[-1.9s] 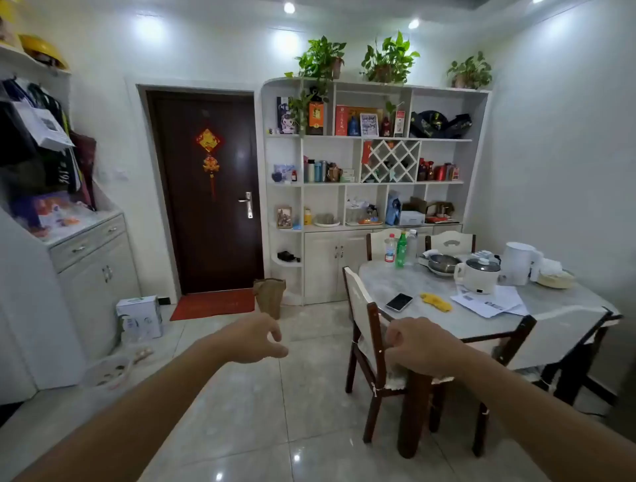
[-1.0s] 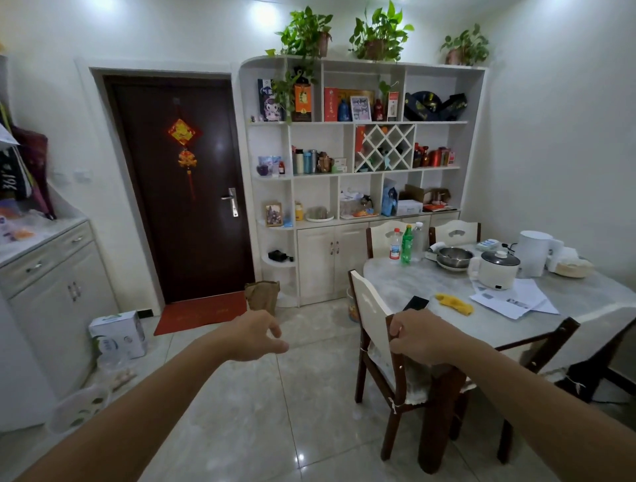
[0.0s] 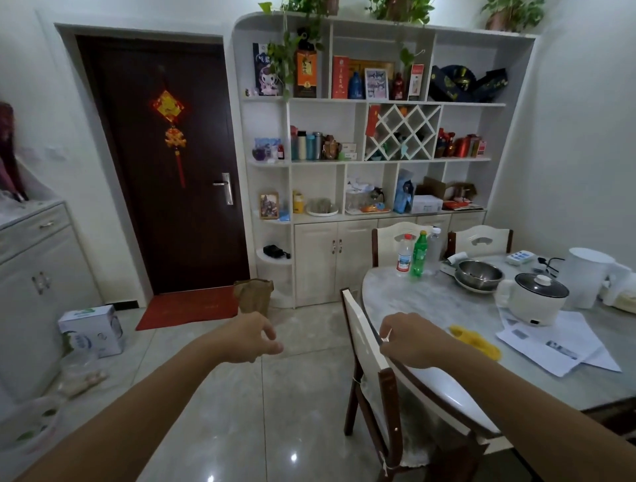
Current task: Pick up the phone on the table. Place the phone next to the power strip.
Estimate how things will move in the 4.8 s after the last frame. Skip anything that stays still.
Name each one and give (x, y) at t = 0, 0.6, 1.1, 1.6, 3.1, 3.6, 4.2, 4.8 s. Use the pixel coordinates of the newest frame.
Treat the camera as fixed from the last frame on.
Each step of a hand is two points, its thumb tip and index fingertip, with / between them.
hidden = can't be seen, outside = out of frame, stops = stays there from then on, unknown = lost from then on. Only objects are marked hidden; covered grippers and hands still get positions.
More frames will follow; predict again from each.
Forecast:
black smartphone: (422, 347) (422, 347) (422, 347) (422, 347) (410, 293) (399, 230) (400, 203) (408, 199)
left hand: (285, 346)/(276, 338) (285, 274)/(282, 274) (323, 251)/(319, 252) (337, 252)/(333, 254) (368, 240)/(366, 239) (364, 216)/(365, 219) (382, 197)/(383, 199) (397, 194)/(399, 196)
right hand: (380, 343)/(379, 332) (348, 286)/(351, 282) (369, 270)/(373, 269) (400, 303)/(405, 305) (397, 279)/(416, 284) (386, 219)/(402, 222) (388, 197)/(403, 197) (400, 194)/(408, 193)

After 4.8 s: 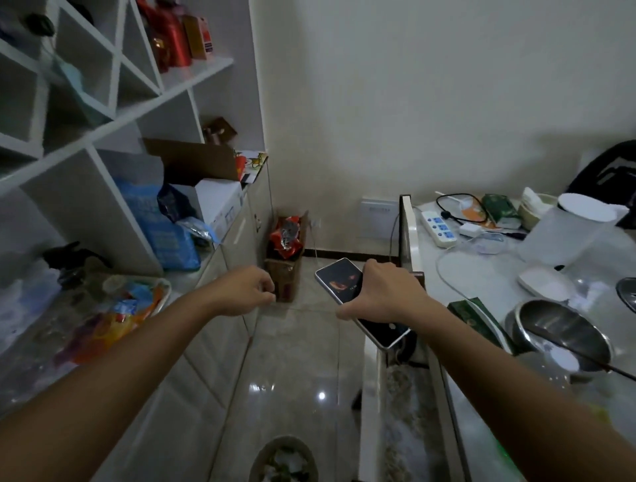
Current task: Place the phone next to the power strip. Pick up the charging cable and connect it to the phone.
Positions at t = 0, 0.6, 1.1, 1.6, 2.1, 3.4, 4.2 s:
black smartphone: (362, 303) (323, 265) (351, 221) (386, 188) (419, 193) (478, 259) (478, 270)
left hand: (277, 294)/(275, 288) (272, 254)/(272, 251) (307, 216)/(305, 214) (353, 172)/(350, 173) (396, 169)/(395, 171) (463, 192)/(462, 195) (465, 208)/(465, 212)
right hand: (336, 312)/(362, 291) (296, 264)/(323, 253) (330, 218)/(350, 209) (371, 183)/(391, 176) (405, 183)/(428, 185) (471, 241)/(484, 257) (472, 254)/(492, 271)

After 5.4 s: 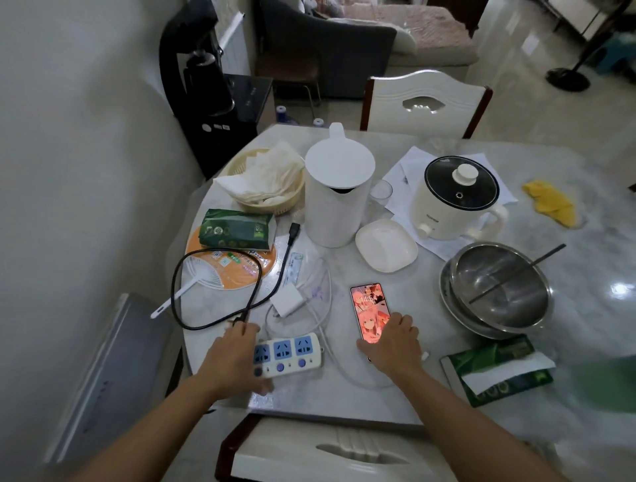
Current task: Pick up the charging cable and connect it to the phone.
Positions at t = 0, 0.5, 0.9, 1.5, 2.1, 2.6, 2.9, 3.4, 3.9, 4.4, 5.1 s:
left hand: (271, 392)/(259, 336) (259, 384)/(257, 342) (285, 368)/(282, 329) (377, 349)/(383, 367) (368, 379)/(378, 379) (372, 368)/(378, 361) (364, 357)/(378, 352) (358, 355)/(373, 356) (356, 354)/(363, 349) (360, 355)/(369, 357) (354, 354)/(364, 353)
right hand: (355, 341)/(391, 322) (374, 325)/(404, 325) (415, 363)/(418, 366) (379, 362)/(379, 378) (353, 336)/(393, 317) (352, 314)/(384, 311) (352, 308)/(367, 314) (352, 308)/(366, 314) (351, 309)/(375, 314) stops

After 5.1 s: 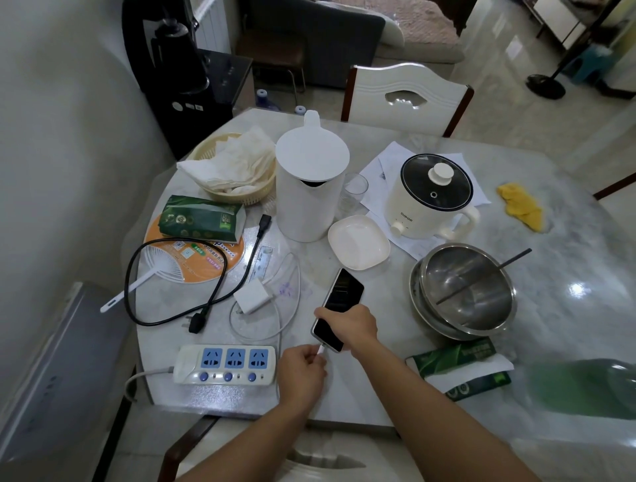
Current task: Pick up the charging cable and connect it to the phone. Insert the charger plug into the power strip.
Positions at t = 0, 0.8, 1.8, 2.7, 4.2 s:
black smartphone: (338, 309) (339, 307) (343, 309) (348, 310) (350, 318)
white charger plug: (251, 296) (251, 296) (251, 296) (251, 296) (213, 326)
white charging cable: (279, 332) (280, 332) (280, 332) (290, 308) (256, 314)
left hand: (318, 355)/(328, 353) (319, 352)/(330, 352) (324, 361)/(337, 354) (323, 324)/(317, 315) (216, 337)/(205, 312)
right hand: (316, 310)/(339, 314) (318, 307)/(338, 313) (324, 310)/(342, 318) (325, 319)/(356, 315) (255, 391)/(255, 342)

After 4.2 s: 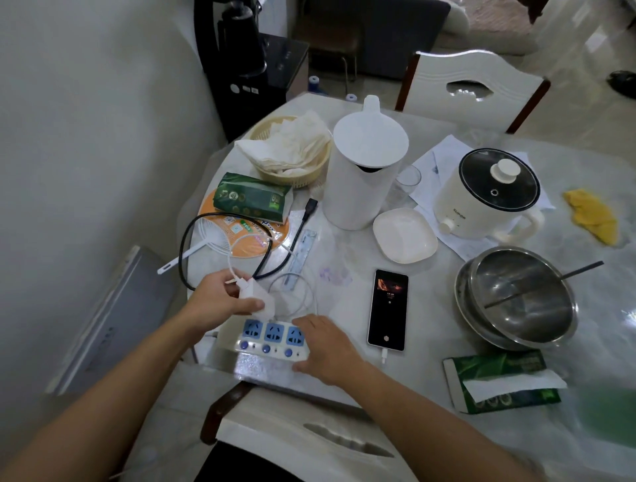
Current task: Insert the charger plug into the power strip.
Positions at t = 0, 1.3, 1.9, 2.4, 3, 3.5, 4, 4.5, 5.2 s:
white charger plug: (258, 298) (268, 325) stops
white charging cable: (298, 293) (307, 283) (308, 281) (308, 286) (307, 284) (317, 317) stops
left hand: (261, 308)/(252, 284) (280, 351)/(275, 321) (276, 335)/(263, 343) (276, 341)/(267, 343) (282, 342)/(267, 344) (271, 365)/(243, 366) (267, 351)/(256, 362) (265, 361)/(255, 365) (252, 319)/(251, 325)
right hand: (290, 366)/(294, 320) (290, 364)/(295, 319) (289, 365)/(293, 323) (291, 365)/(295, 324) (290, 365)/(293, 324) (295, 359)/(304, 313) (349, 355)/(355, 325) (379, 366)/(386, 338) (395, 365)/(403, 361)

